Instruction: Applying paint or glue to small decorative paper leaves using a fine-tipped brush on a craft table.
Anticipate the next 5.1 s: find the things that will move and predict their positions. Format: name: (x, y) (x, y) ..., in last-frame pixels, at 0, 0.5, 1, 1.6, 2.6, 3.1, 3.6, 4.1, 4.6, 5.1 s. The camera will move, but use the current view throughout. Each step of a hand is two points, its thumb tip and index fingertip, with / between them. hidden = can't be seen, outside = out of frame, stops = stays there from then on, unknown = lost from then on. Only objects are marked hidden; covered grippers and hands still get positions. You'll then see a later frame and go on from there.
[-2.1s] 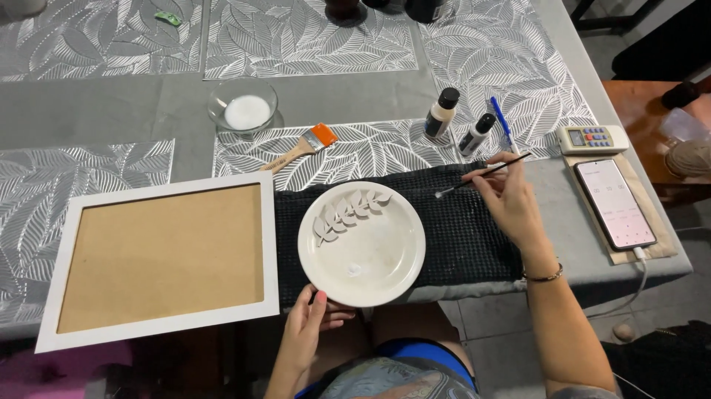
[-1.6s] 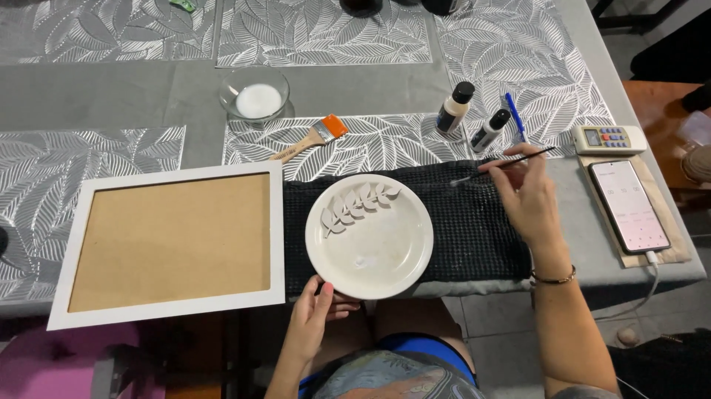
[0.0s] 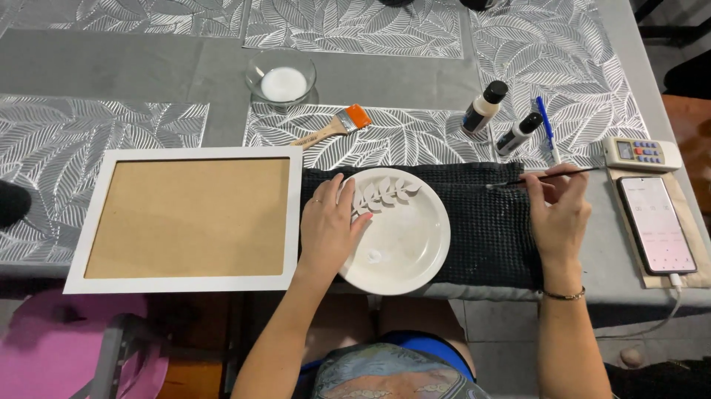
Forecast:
white leaf sprig cutout: (375, 197) (379, 199) (369, 204) (346, 221) (331, 246) (338, 249) (345, 255) (345, 259) stops
thin black paintbrush: (544, 177) (552, 189) (539, 207) (505, 213) (437, 244) (436, 242) (482, 198) (454, 184) (469, 176) (456, 190)
left hand: (369, 215)/(350, 183) (375, 217)/(358, 185) (371, 235)/(356, 198) (342, 232)/(345, 216) (292, 239)/(341, 232) (303, 243)/(348, 236) (309, 254)/(351, 244) (309, 255)/(354, 247) stops
right hand: (530, 178)/(550, 175) (542, 186)/(565, 189) (541, 205)/(552, 206) (500, 210)/(514, 211) (411, 244)/(424, 245) (415, 242)/(425, 245) (447, 209)/(475, 186) (421, 199)/(443, 168) (430, 196)/(452, 164) (421, 209)/(440, 185)

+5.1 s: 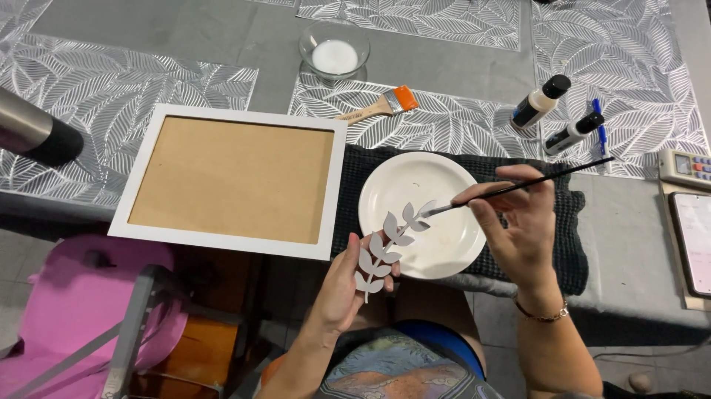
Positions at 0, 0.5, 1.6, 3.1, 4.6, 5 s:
thin black paintbrush: (519, 185) (523, 184) (525, 185) (484, 160) (529, 240) (527, 242)
right hand: (478, 201)/(502, 178) (485, 197)/(510, 176) (482, 201)/(505, 179) (453, 189)/(462, 150) (487, 239)/(524, 237) (489, 240)/(525, 240)

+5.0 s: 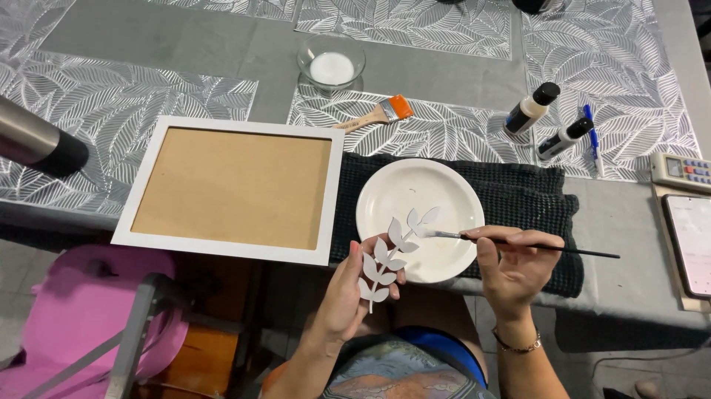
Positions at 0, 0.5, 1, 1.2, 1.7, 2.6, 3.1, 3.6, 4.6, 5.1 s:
white leaf sprig cutout: (392, 252) (393, 251) (393, 251) (393, 250) (395, 251) (396, 251) (397, 253) (399, 252) (365, 236) (367, 239)
thin black paintbrush: (520, 244) (540, 243) (530, 242) (544, 231) (516, 210) (521, 205) (500, 170) (504, 160) (486, 218) (472, 229)
left hand: (354, 242)/(400, 240) (353, 242)/(399, 239) (352, 242)/(400, 239) (352, 243)/(400, 239) (354, 245)/(400, 238) (355, 245)/(400, 239) (355, 247)/(402, 242) (357, 247)/(404, 243) (349, 238)/(373, 223) (365, 263)/(366, 228)
right hand: (484, 242)/(517, 241) (494, 239)/(530, 240) (484, 240)/(520, 238) (497, 230)/(528, 229) (474, 218)/(495, 206) (480, 217)/(496, 198) (458, 191)/(466, 169) (464, 181)/(473, 158) (460, 226)/(478, 218) (444, 238)/(462, 230)

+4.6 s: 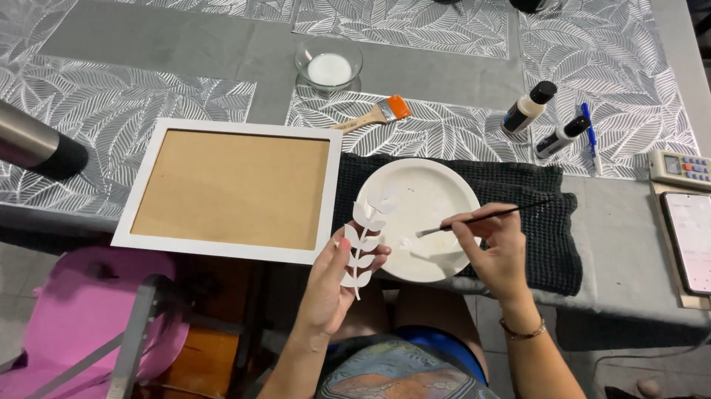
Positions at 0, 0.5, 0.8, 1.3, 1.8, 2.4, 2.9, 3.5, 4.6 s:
white leaf sprig cutout: (363, 236) (365, 239) (369, 235) (382, 236) (400, 241) (402, 247) (403, 248) (405, 250) (402, 242)
thin black paintbrush: (484, 217) (471, 228) (469, 229) (539, 212) (524, 203) (475, 169) (475, 171) (490, 164) (499, 273)
left hand: (347, 238)/(371, 223) (364, 263)/(364, 228) (366, 262)/(368, 234) (372, 266)/(378, 236) (384, 270)/(386, 241) (385, 275)/(386, 246) (386, 275)/(389, 247) (388, 276)/(391, 248) (387, 270)/(388, 240)
right hand: (458, 225)/(476, 217) (442, 238)/(460, 229) (442, 237)/(460, 229) (504, 218)/(526, 206) (483, 219)/(501, 193) (447, 197)/(454, 157) (444, 201)/(449, 167) (456, 192)/(467, 160) (455, 260)/(487, 261)

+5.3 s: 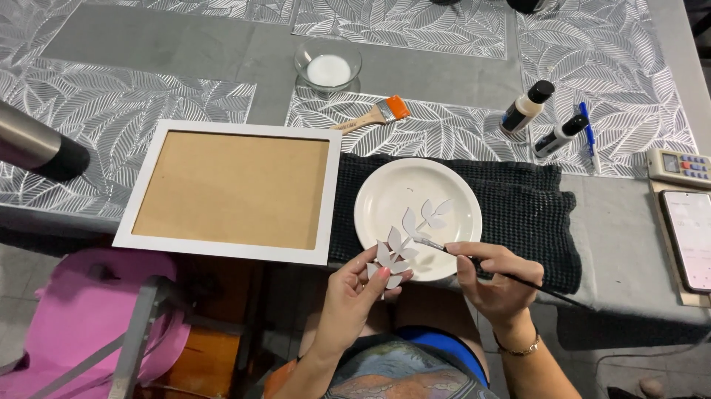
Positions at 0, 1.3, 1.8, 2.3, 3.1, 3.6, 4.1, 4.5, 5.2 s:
thin black paintbrush: (501, 274) (520, 215) (533, 218) (529, 214) (514, 171) (485, 187) (484, 174) (504, 175) (536, 257)
right hand: (460, 260)/(494, 265) (477, 222)/(501, 202) (483, 222)/(510, 202) (487, 215)/(512, 198) (477, 193)/(489, 157) (453, 214)/(459, 182) (452, 198)/(460, 172) (462, 198)/(479, 182) (484, 248)/(514, 251)

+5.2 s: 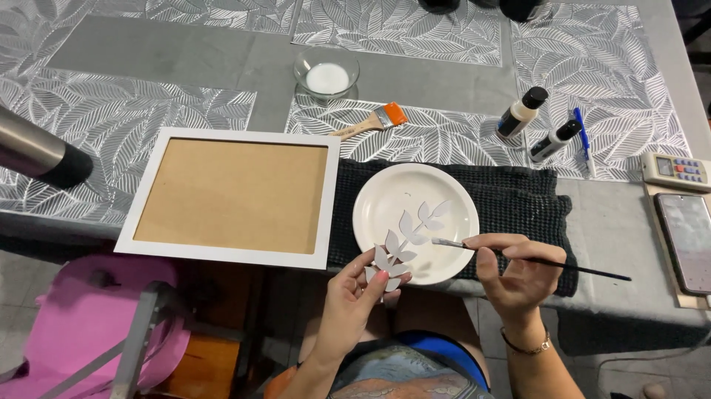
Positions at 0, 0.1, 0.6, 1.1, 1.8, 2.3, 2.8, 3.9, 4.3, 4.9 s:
white leaf sprig cutout: (402, 246) (403, 246) (404, 246) (403, 245) (404, 245) (405, 244) (404, 245) (406, 244) (377, 221) (374, 222)
thin black paintbrush: (531, 259) (520, 262) (527, 256) (528, 254) (563, 192) (536, 202) (497, 228) (488, 239) (483, 228) (466, 229)
left hand: (387, 273)/(387, 245) (388, 273)/(388, 245) (387, 275)/(386, 246) (387, 274)/(385, 245) (386, 273)/(386, 246) (387, 273)/(388, 245) (389, 272)/(389, 244) (391, 271)/(389, 242) (360, 256)/(359, 229) (362, 262)/(356, 238)
right hand: (480, 251)/(510, 253) (474, 255)/(503, 254) (483, 244)/(510, 248) (485, 241)/(512, 245) (518, 195)/(543, 187) (495, 205)/(518, 193) (457, 240)/(480, 216) (446, 248)/(467, 228) (458, 235)/(479, 225) (437, 238)/(456, 229)

